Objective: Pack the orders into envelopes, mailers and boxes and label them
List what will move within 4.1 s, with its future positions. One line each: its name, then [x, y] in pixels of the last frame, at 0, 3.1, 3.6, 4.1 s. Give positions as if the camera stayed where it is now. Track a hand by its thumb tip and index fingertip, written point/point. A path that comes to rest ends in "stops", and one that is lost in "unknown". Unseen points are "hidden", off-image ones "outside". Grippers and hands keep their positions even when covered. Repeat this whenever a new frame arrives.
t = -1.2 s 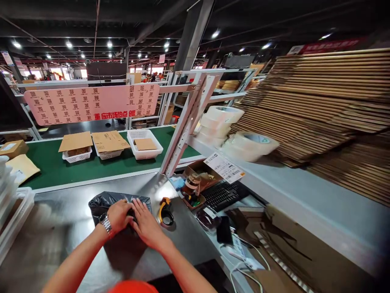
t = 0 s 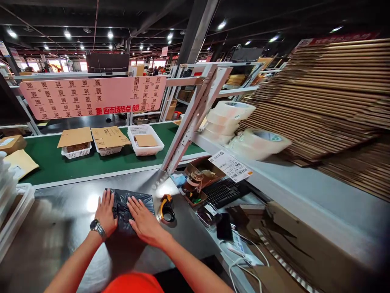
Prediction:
black plastic-wrapped parcel: [129, 212] [131, 218] [123, 225] [128, 215]
yellow tape dispenser: [166, 211] [123, 205] [127, 198] [186, 216]
left hand: [113, 216]/[114, 195] [99, 214]/[97, 213] [184, 265]/[178, 231] [137, 241]/[143, 226]
right hand: [131, 221]/[125, 204] [139, 206]/[127, 197] [139, 196]/[130, 184] [200, 223]/[189, 206]

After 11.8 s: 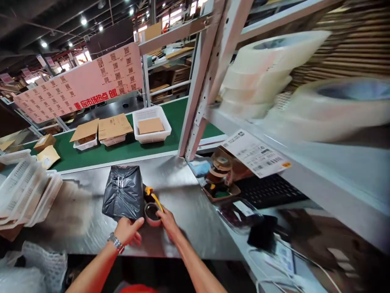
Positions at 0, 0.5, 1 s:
yellow tape dispenser: [153, 208] [133, 229] [112, 251]
left hand: [143, 218]/[140, 234] [123, 208]/[119, 185] [130, 211]/[130, 190]

